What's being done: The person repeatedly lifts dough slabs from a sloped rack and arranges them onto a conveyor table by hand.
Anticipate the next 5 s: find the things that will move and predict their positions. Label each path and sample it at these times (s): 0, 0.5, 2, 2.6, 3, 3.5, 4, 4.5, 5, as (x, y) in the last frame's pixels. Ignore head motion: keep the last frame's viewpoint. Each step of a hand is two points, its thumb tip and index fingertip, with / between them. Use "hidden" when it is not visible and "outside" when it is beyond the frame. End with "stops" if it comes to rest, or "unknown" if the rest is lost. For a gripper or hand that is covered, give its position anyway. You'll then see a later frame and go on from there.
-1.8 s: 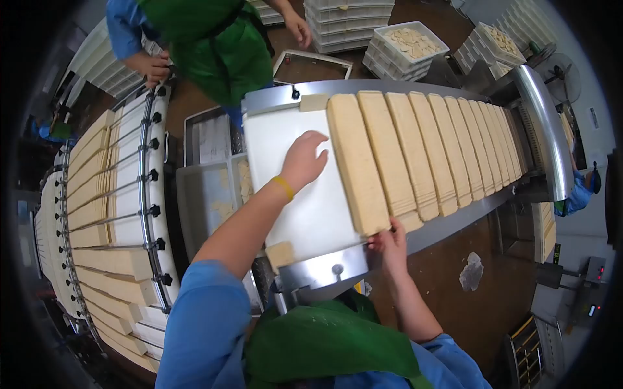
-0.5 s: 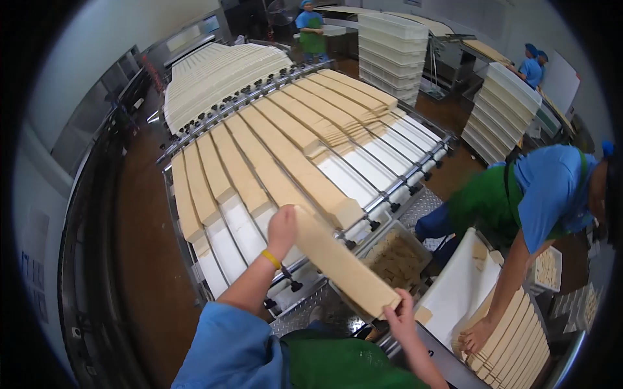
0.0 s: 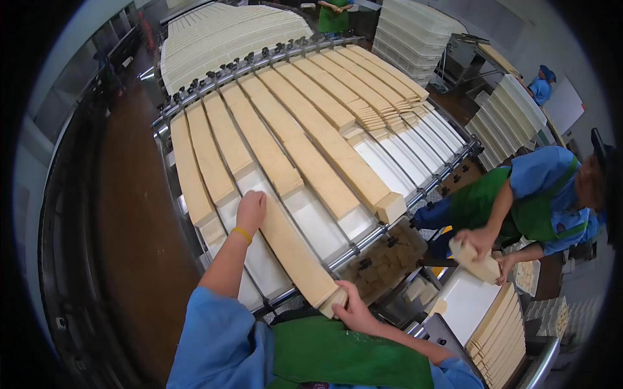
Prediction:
long stack of dough sheets: (292, 251) (265, 193) stops
small dough offcut: (333, 301) (320, 281) hidden hidden hidden hidden hidden hidden hidden
left hand: (264, 199)/(263, 198) (285, 231)/(285, 229) (359, 244)/(344, 246) (353, 243)/(341, 245) (354, 244)/(339, 243) (362, 244)/(346, 245) (360, 246)/(344, 245) (444, 276)/(446, 273) (506, 281)/(505, 270)
right hand: (334, 305)/(338, 282) (323, 284)/(321, 265) (539, 305)/(545, 303) (550, 287)/(554, 286) (565, 319)/(569, 325) (576, 325)/(573, 327) (484, 338)/(484, 325) (459, 349)/(465, 347) (469, 341)/(471, 333)

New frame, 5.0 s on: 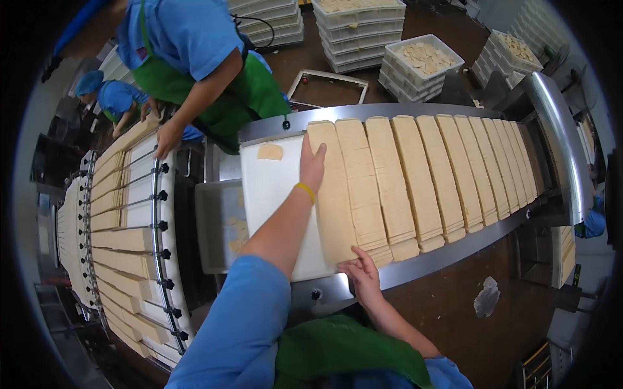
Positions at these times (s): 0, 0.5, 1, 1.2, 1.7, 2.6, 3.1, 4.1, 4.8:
long stack of dough sheets: (333, 193) (358, 189) (291, 223) (276, 243) (170, 332) (149, 349) (144, 346) stops
long stack of dough sheets: hidden hidden hidden hidden hidden hidden (269, 284) (362, 194) (275, 231)
small dough offcut: hidden hidden hidden hidden (203, 328) (182, 350) (214, 307) hidden hidden
left hand: (324, 144)/(313, 132) (363, 142)/(348, 122) (252, 202)/(227, 199) (231, 235)/(214, 234) (135, 330)/(138, 332) (147, 351)/(144, 349) (163, 339)/(164, 335) (332, 171)/(331, 163) (263, 188)/(232, 183)
right hand: (352, 266)/(355, 247) (367, 260)/(386, 240) (337, 267)/(344, 233) (329, 264)/(330, 231) (199, 341)/(187, 321) (177, 355)/(170, 344) (236, 325)/(235, 317) (368, 263)/(383, 245) (335, 271)/(346, 236)

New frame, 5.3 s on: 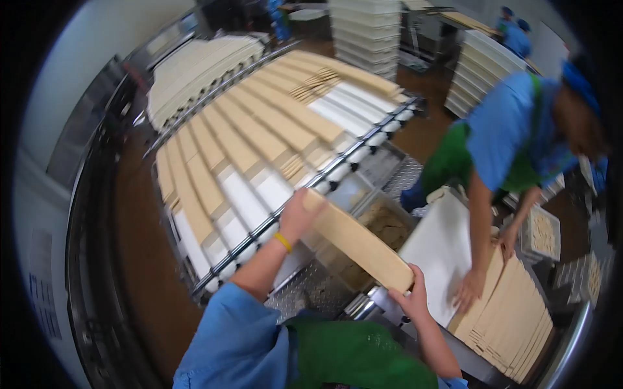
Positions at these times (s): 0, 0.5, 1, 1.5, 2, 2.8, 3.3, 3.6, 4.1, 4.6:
long stack of dough sheets: (358, 241) (200, 266) (187, 247) (180, 225) (178, 219) (178, 219) (178, 219) (178, 219) (178, 219) hidden
small dough offcut: hidden (233, 301) (204, 286) (208, 271) hidden hidden hidden hidden hidden hidden
left hand: (325, 203)/(305, 188) (174, 227)/(177, 230) (176, 207)/(175, 207) (183, 227)/(183, 225) (165, 116)/(175, 105) (235, 237)/(243, 238) (220, 245)/(247, 254) (362, 276)/(365, 284) (333, 62)/(354, 57) (453, 296)/(452, 296)
right hand: (392, 289)/(409, 266) (230, 304)/(229, 284) (205, 287)/(208, 277) (209, 264)/(213, 266) (332, 283)/(336, 282) (343, 305)/(342, 302) (358, 320)/(357, 317) (407, 327)/(406, 323) (430, 331)/(428, 329) (450, 328)/(459, 325)

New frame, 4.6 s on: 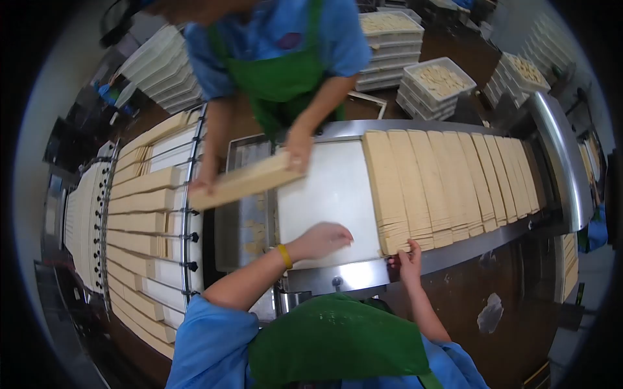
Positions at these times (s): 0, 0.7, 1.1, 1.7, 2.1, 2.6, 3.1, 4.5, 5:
long stack of dough sheets: (385, 190) (372, 186) (308, 219) (164, 287) (142, 299) (134, 294) stops
long stack of dough sheets: hidden hidden hidden hidden hidden hidden hidden (323, 218) (199, 266)
small dough offcut: hidden hidden hidden (214, 289) (179, 307) (207, 274) hidden hidden hidden
left hand: (348, 242)/(350, 240) (367, 152)/(351, 135) (281, 211)/(261, 207) (142, 275)/(146, 276) (138, 288)/(134, 286) (149, 286)/(148, 283) (223, 246)/(224, 243) (290, 204)/(269, 199) (158, 252)/(160, 253)
right hand: (400, 251)/(409, 239) (379, 246)/(396, 230) (362, 244)/(365, 215) (215, 294)/(207, 276) (181, 309)/(173, 293) (209, 285)/(207, 266) (353, 272)/(357, 264) (369, 249)/(373, 218) (250, 276)/(248, 251)

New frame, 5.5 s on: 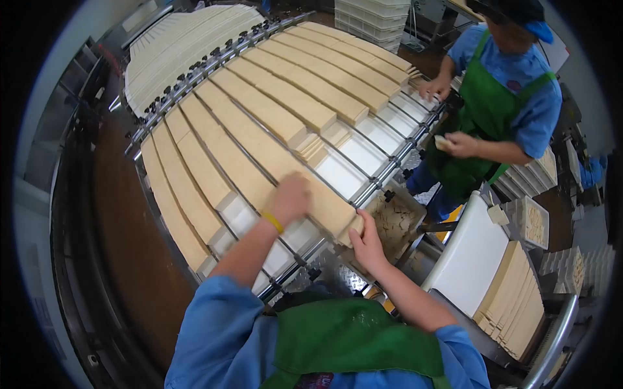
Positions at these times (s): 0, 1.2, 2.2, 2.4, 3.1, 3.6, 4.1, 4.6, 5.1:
long stack of dough sheets: (313, 194) (324, 181) stops
left hand: (309, 194)/(306, 188) (294, 235)/(288, 225) (394, 246)/(392, 244) (399, 264)/(395, 261) (369, 228)/(364, 209) (366, 228)/(360, 209) (360, 217)/(352, 198) (374, 223)/(369, 203) (494, 258)/(495, 243)
right hand: (354, 232)/(360, 214) (406, 291)/(408, 282) (466, 322)/(467, 318) (489, 311)/(490, 307) (573, 262)/(579, 260) (571, 260)/(574, 259) (548, 284)/(547, 283) (466, 323)/(470, 319) (475, 310)/(475, 306)

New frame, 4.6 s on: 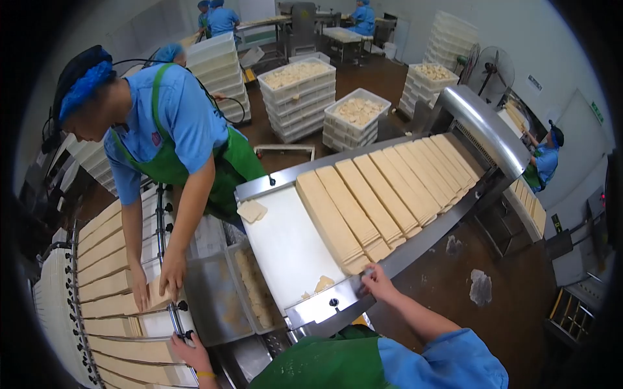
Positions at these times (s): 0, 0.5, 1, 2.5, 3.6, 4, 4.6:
long stack of dough sheets: (329, 219) (329, 219) (357, 192) (306, 259) outside outside outside
left hand: (192, 334)/(175, 329) (308, 217)/(295, 207) (342, 190)/(324, 181) (255, 263)/(240, 265) outside outside (204, 338)/(202, 336)
right hand: (362, 277)/(363, 268) (349, 265)/(350, 259) (378, 248)/(378, 243) (344, 267)/(335, 245) outside outside (311, 316)/(308, 311)

